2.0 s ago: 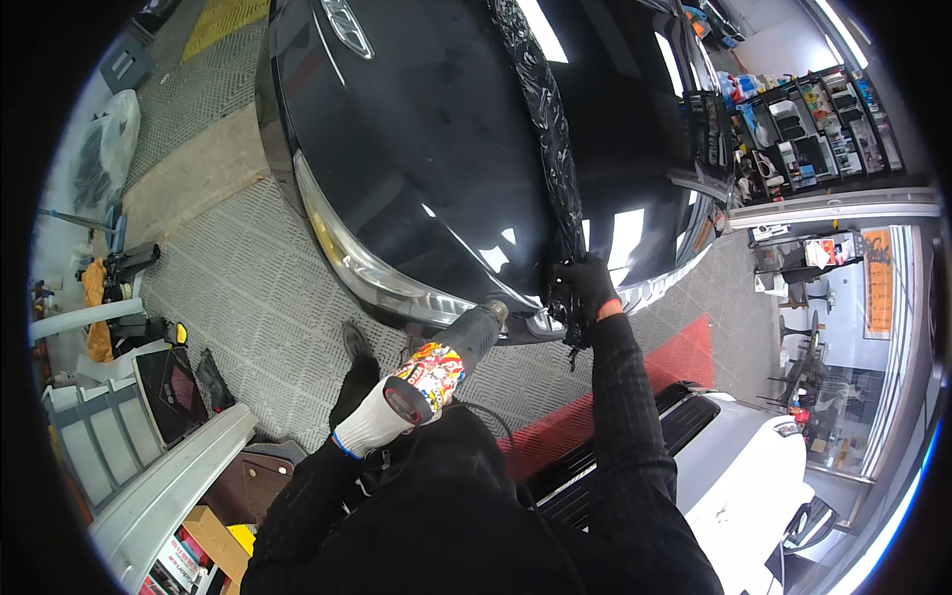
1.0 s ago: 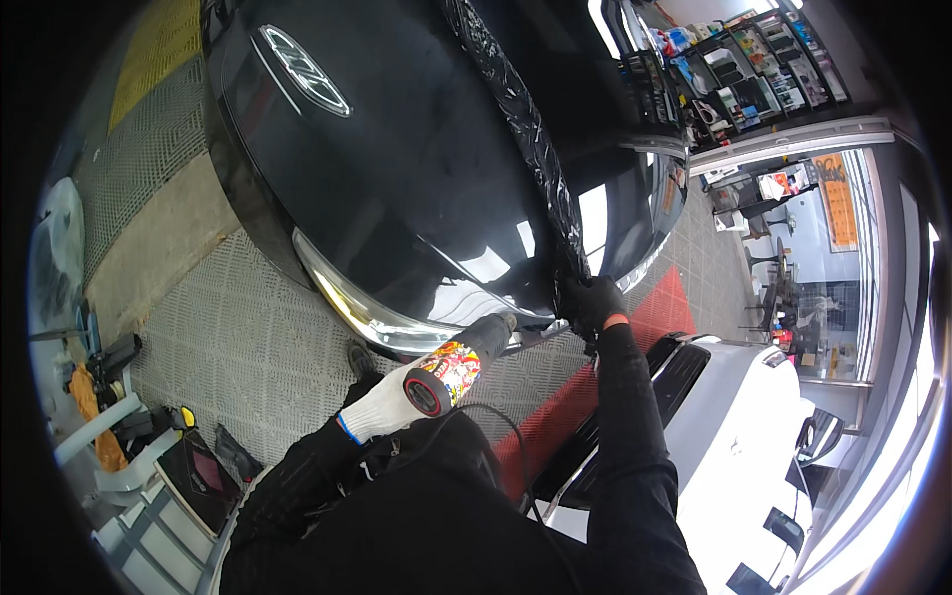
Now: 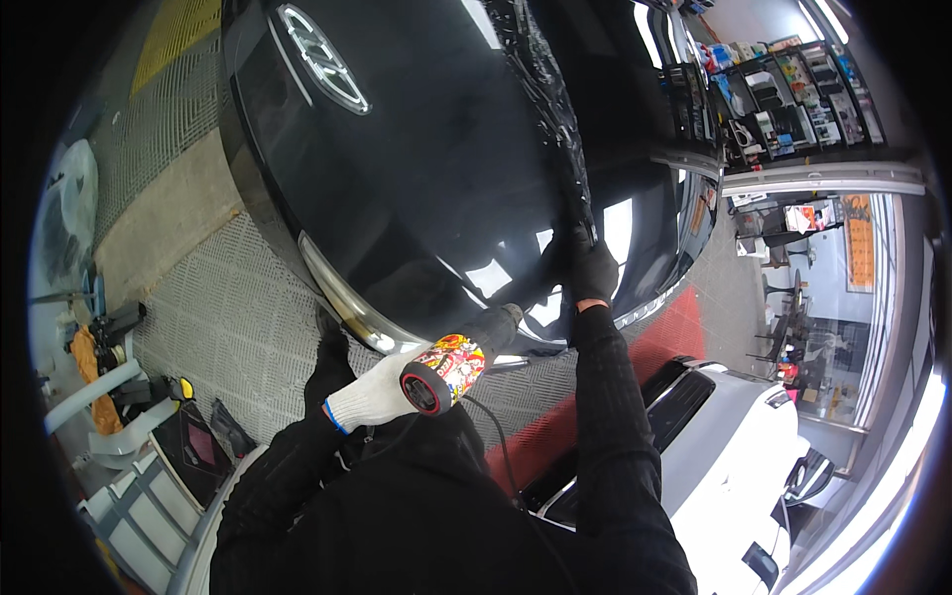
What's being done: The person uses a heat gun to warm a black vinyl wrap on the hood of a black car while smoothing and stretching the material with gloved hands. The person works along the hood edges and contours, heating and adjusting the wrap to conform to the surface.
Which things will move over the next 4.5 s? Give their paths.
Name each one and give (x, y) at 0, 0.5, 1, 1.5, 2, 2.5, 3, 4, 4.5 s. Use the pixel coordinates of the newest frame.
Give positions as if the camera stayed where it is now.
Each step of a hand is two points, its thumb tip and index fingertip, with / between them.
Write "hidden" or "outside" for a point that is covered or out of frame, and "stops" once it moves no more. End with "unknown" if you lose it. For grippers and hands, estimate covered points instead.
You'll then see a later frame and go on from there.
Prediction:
sticker-covered heat gun: (455, 361) (478, 375) (478, 369) (473, 373) (464, 356) (384, 324) (368, 305) (395, 298) (386, 323)
black vinyl wrap: (559, 126) (588, 128) (595, 118) (594, 118) (586, 122) (567, 119) (563, 116) (573, 116) (581, 111)
left hand: (442, 401)/(443, 349) (454, 412)/(462, 361) (452, 411)/(462, 364) (448, 414)/(458, 360) (438, 395)/(445, 349) (360, 364)/(380, 311) (342, 340)/(360, 296) (367, 340)/(381, 295) (356, 360)/(368, 320)
right hand: (575, 226)/(587, 250) (595, 230)/(608, 255) (605, 232)/(618, 255) (609, 234)/(618, 255) (600, 251)/(605, 276) (576, 231)/(609, 236) (587, 200)/(594, 216) (566, 205)/(583, 220) (575, 196)/(599, 220)

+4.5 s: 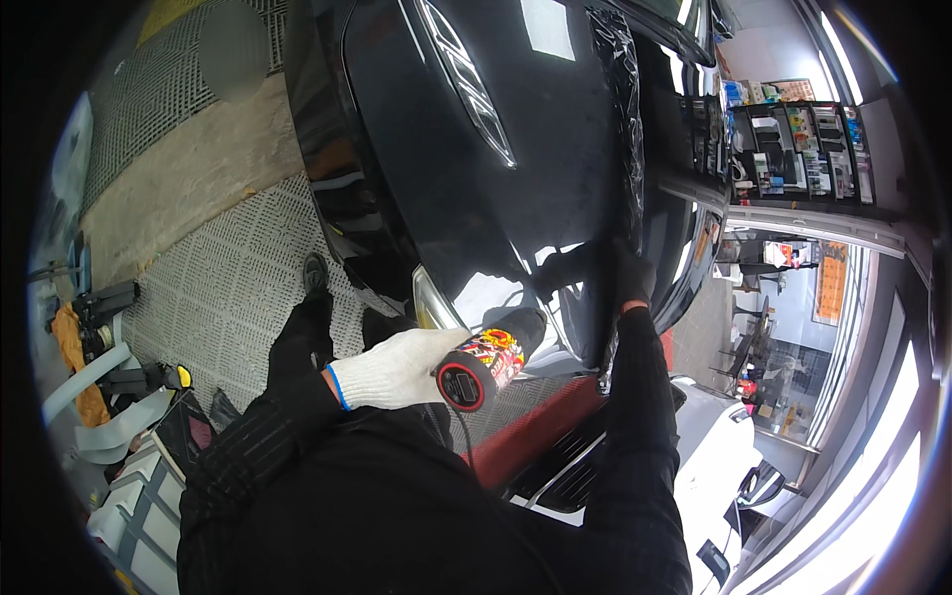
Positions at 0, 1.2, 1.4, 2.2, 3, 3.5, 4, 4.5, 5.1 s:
sticker-covered heat gun: (491, 357) (488, 358) (488, 358) (494, 344) (452, 282) (435, 251) (477, 225) (465, 239) (466, 236)
black vinyl wrap: (632, 164) (637, 167) (639, 170) (644, 175) (622, 160) (622, 164) (608, 159) (616, 158) (625, 157)
left hand: (465, 389)/(467, 351) (459, 388)/(467, 346) (453, 390)/(465, 347) (459, 376)/(469, 336) (424, 321)/(444, 267) (395, 307)/(412, 268) (454, 267)/(464, 223) (440, 276)/(448, 237) (443, 271)/(449, 235)
right hand: (615, 240)/(625, 260) (614, 249)/(625, 265) (616, 249)/(624, 264) (620, 258)/(632, 279) (605, 218)/(623, 219) (608, 198)/(623, 212) (601, 197)/(604, 217) (604, 190)/(607, 220) (611, 193)/(616, 227)

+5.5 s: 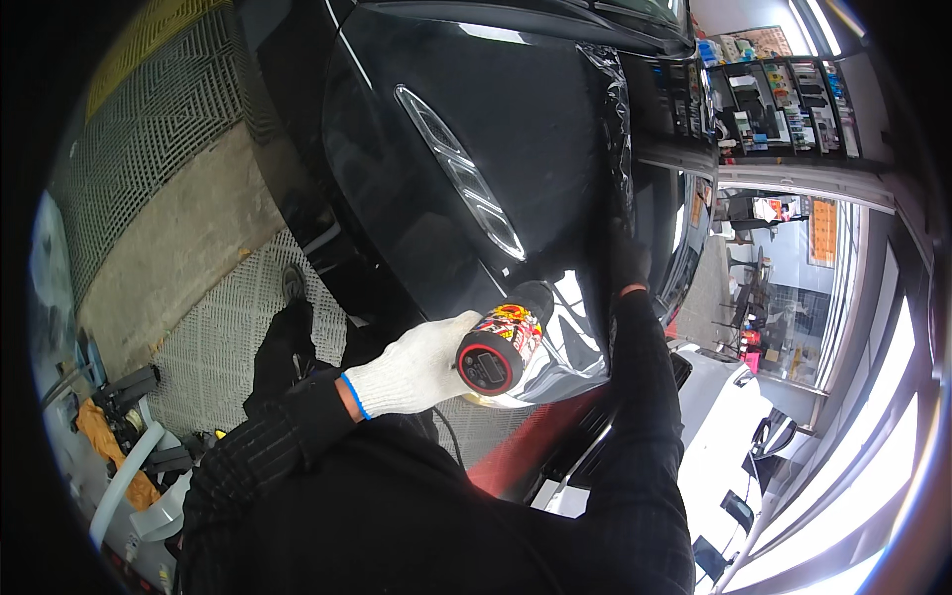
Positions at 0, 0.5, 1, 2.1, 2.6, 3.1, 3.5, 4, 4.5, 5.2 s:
sticker-covered heat gun: (504, 339) (508, 347) (513, 356) (511, 347) (450, 284) (445, 195) (471, 208) (495, 208) (500, 214) (498, 220)
black vinyl wrap: (623, 178) (627, 179) (630, 183) (627, 191) (617, 193) (600, 184) (600, 184) (610, 179) stops
left hand: (484, 383)/(489, 333) (487, 391)/(483, 343) (495, 394)/(486, 349) (487, 386)/(485, 341) (413, 347)/(421, 275) (421, 247)/(407, 252) (462, 256)/(451, 237) (484, 261)/(473, 224) (494, 264)/(480, 232) (482, 269)/(481, 228)
right hand: (610, 221)/(619, 244) (610, 222)/(621, 246) (610, 226)/(623, 248) (605, 236)/(614, 261) (609, 227)/(624, 243) (587, 183)/(605, 199) (593, 173)/(602, 200) (595, 184)/(602, 202) (602, 181)/(604, 203) (601, 183)/(604, 209)

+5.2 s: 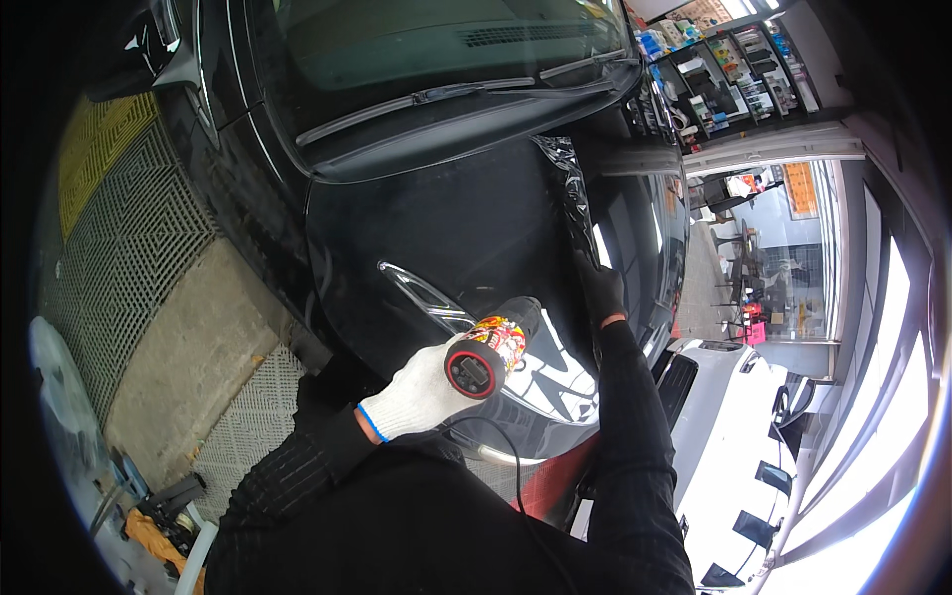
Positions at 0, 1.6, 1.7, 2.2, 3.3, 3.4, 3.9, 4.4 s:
sticker-covered heat gun: (492, 347) (494, 342) (495, 342) (491, 340) (440, 329) (442, 329) (466, 340) (464, 340)
black vinyl wrap: (583, 238) (602, 242) (602, 242) (598, 246) (567, 207) (569, 211) (581, 216) (583, 220)
left hand: (488, 395)/(479, 353) (496, 381)/(478, 347) (495, 381)/(477, 347) (487, 385)/(471, 341) (454, 381)/(431, 356) (453, 378)/(434, 357) (460, 377)/(455, 336) (457, 387)/(444, 329)
right hand: (576, 254)/(584, 270) (588, 265)/(591, 285) (588, 265)/(591, 285) (583, 272)/(588, 287) (545, 193)/(575, 205) (543, 194)/(567, 212) (552, 195)/(565, 217) (554, 196)/(563, 222)

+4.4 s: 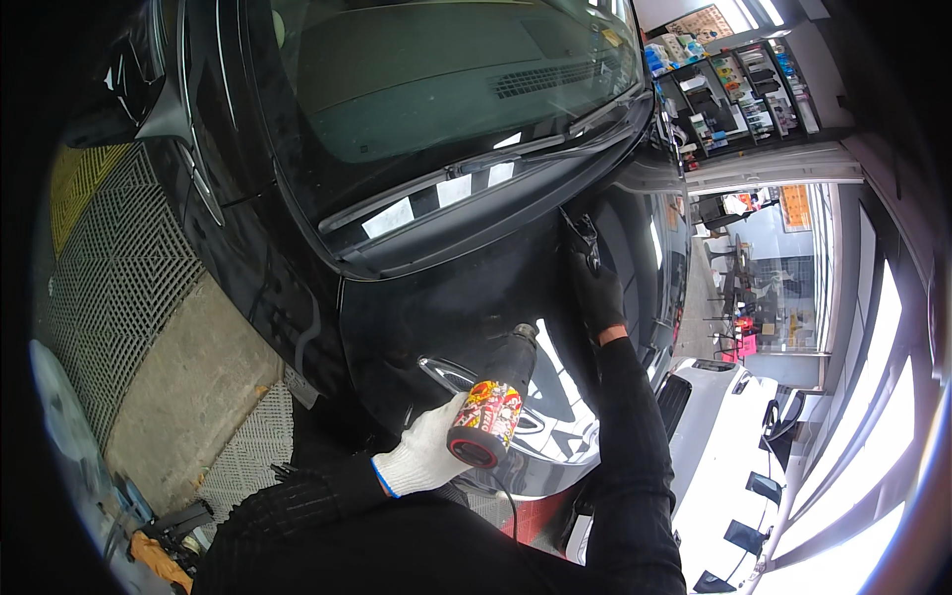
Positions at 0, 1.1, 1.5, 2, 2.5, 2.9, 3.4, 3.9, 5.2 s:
sticker-covered heat gun: (491, 405) (487, 405) (476, 397) (441, 404) (557, 455) (633, 458) (659, 318) (422, 211) (430, 381)
black vinyl wrap: (591, 256) (572, 229) (560, 232) (536, 344) stops
left hand: (486, 450)/(470, 393) (485, 454)/(467, 392) (471, 452)/(450, 389) (442, 470)/(457, 432) (536, 498)/(556, 470) (612, 496)/(625, 470) (636, 356)/(633, 302) (429, 262)/(423, 227) (375, 445)/(402, 387)
right hand: (575, 254)/(580, 275) (558, 228)/(572, 240) (549, 237)/(559, 234) (407, 503)/(405, 473) (463, 515)/(462, 518) (656, 495)/(666, 498) (692, 463)/(684, 459) (540, 471)/(549, 465) (377, 405)/(408, 376)

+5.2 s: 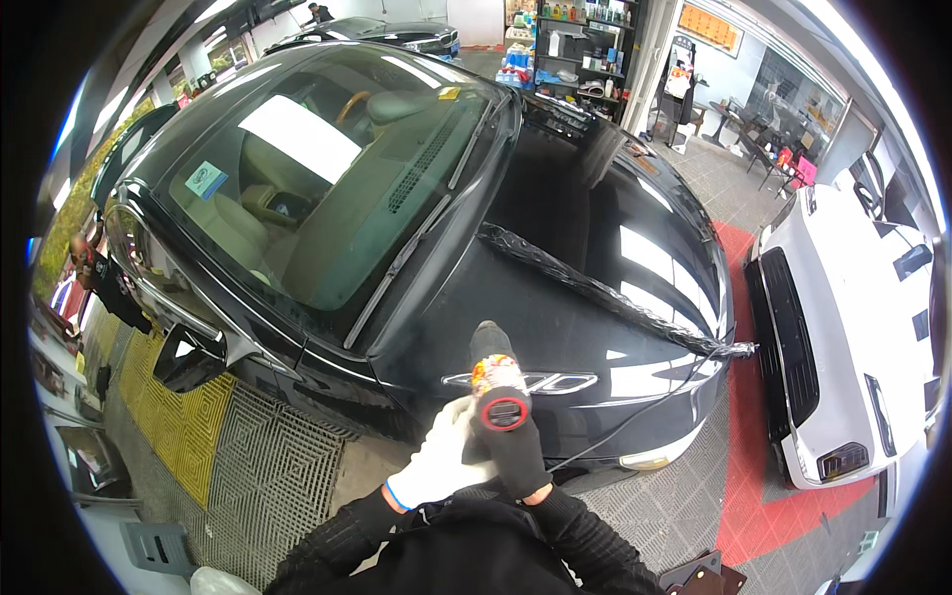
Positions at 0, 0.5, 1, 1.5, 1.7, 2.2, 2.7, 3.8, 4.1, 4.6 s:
sticker-covered heat gun: (498, 387) (473, 359) (461, 341) (464, 338) (465, 346) (450, 340) (460, 337) (470, 337) (460, 340) (463, 340)
black vinyl wrap: (602, 295) (602, 295) (605, 303) (604, 298) (605, 301) (616, 300) (618, 299) (628, 306) stops
left hand: (491, 456)/(482, 402) (478, 248)/(497, 216) (491, 246)/(495, 238) (491, 242)/(496, 236) (491, 244)/(497, 237) (505, 251)/(514, 244) (508, 251)/(517, 243) (519, 260)/(521, 259) stops
right hand: (470, 422)/(486, 395) (446, 398)/(476, 376) (437, 376)/(469, 344) (437, 373)/(473, 346) (438, 379)/(476, 349) (424, 369)/(462, 350) (435, 365)/(470, 349) (438, 357)/(477, 348) (431, 359)/(470, 347) (431, 362)/(471, 349)

